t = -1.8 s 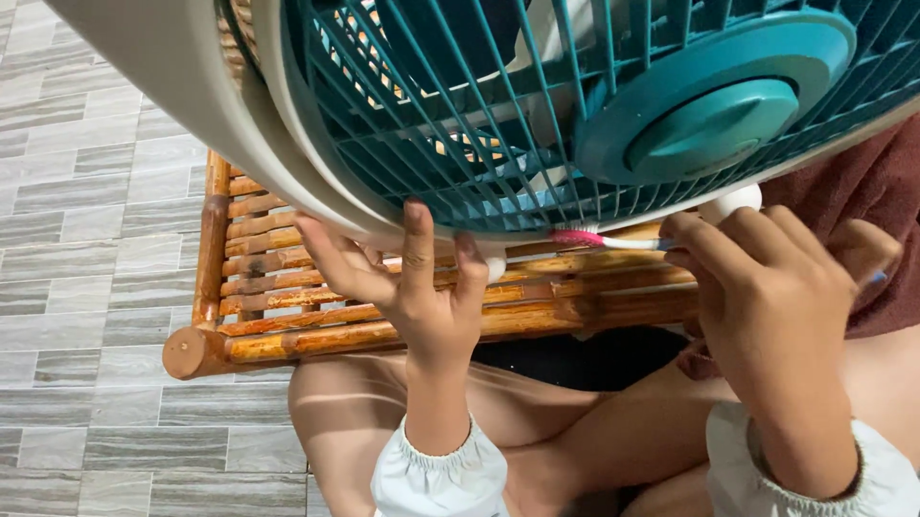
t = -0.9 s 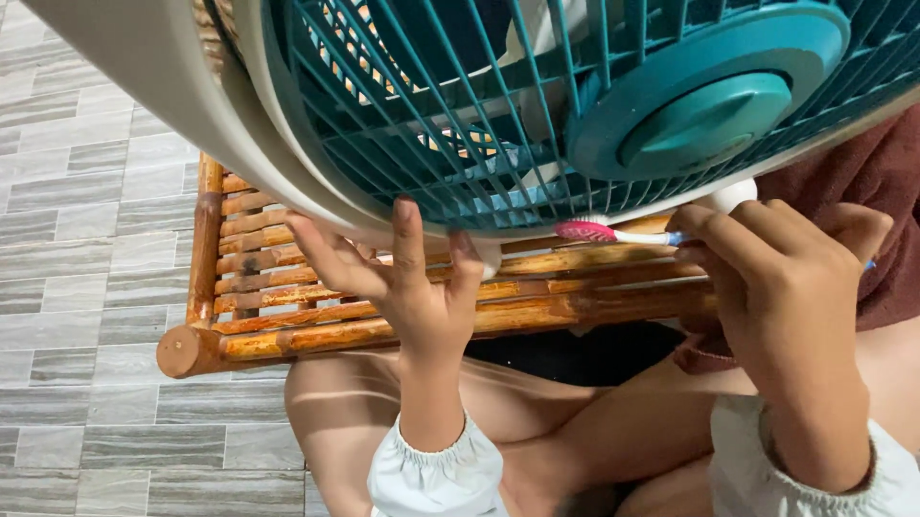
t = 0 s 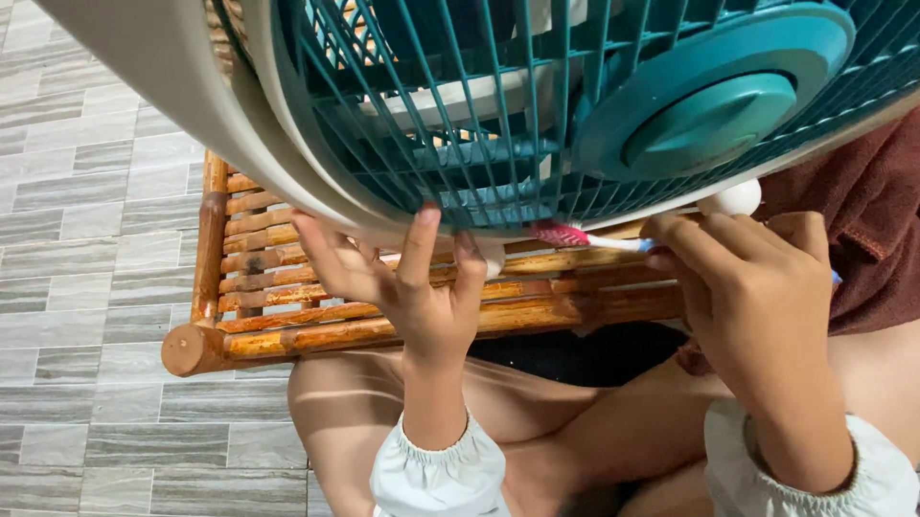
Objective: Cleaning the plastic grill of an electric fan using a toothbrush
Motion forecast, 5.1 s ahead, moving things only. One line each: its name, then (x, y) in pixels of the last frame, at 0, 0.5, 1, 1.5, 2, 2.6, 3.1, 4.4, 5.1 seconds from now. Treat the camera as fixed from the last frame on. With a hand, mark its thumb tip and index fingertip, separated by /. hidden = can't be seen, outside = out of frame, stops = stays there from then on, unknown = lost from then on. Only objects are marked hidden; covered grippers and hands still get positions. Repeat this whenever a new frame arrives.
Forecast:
pink, white and blue toothbrush: (650, 246) (647, 243) (649, 242) (670, 220) (677, 218) (666, 219) (667, 213) (661, 220) (662, 222)
right hand: (661, 255)/(653, 220) (659, 252)/(654, 221) (661, 249)/(651, 221) (658, 215)/(747, 208) (670, 215)/(759, 213) (658, 220)/(741, 220) (656, 210)/(748, 209) (649, 226)/(725, 223) (654, 218)/(724, 223)

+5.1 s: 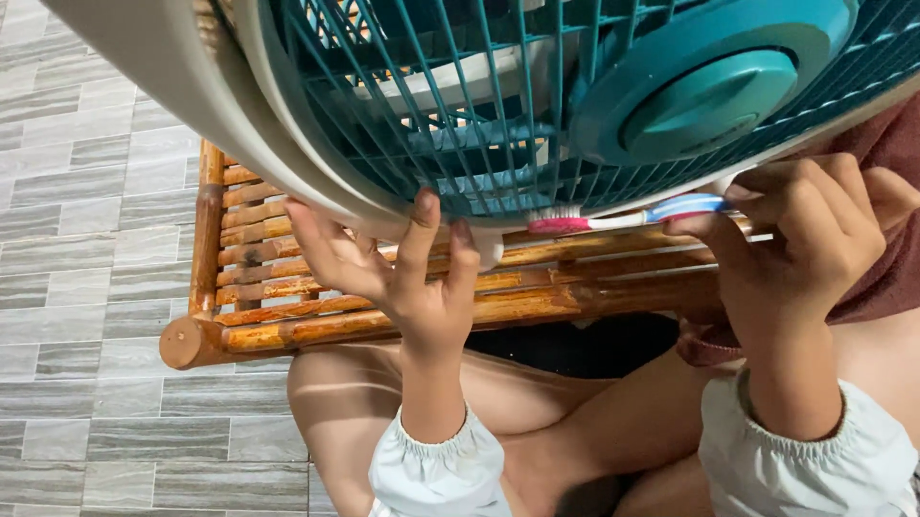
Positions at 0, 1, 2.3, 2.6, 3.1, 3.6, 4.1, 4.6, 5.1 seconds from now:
pink, white and blue toothbrush: (664, 213) (665, 207) (701, 202) (700, 198) (727, 201) (749, 202) (752, 204) (736, 209) (724, 218)
left hand: (453, 217)/(442, 207) (456, 221)/(444, 205) (458, 220)/(447, 203) (456, 223)/(443, 205) (467, 228)/(451, 206) (448, 242)/(447, 204) stops
right hand: (657, 209)/(727, 212) (665, 207)/(714, 206) (684, 204)/(762, 207) (678, 200)/(757, 198) (718, 196)/(801, 210) (723, 213)/(813, 210) (729, 213)/(812, 201) (720, 219)/(796, 209) (718, 220)/(776, 215)

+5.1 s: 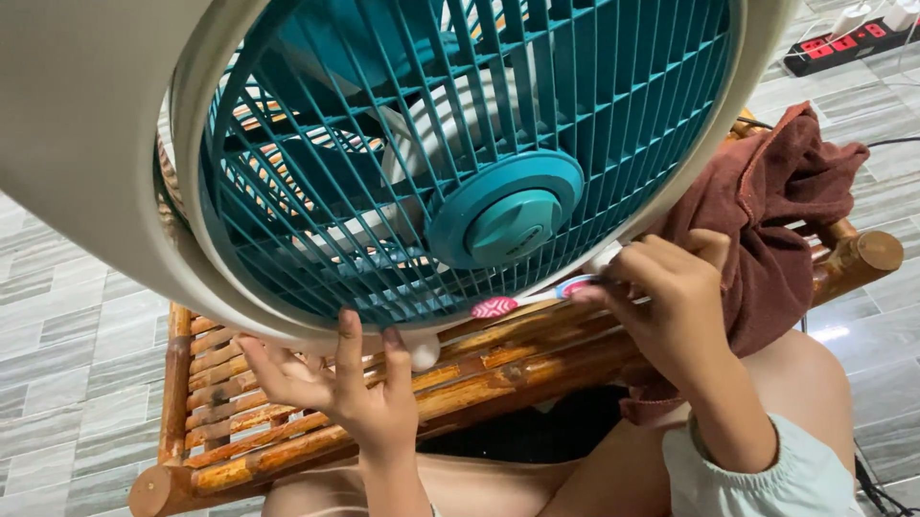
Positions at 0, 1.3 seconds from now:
pink, white and blue toothbrush: (575, 289) (598, 272)
right hand: (571, 291)/(607, 281) (593, 277)/(630, 269)

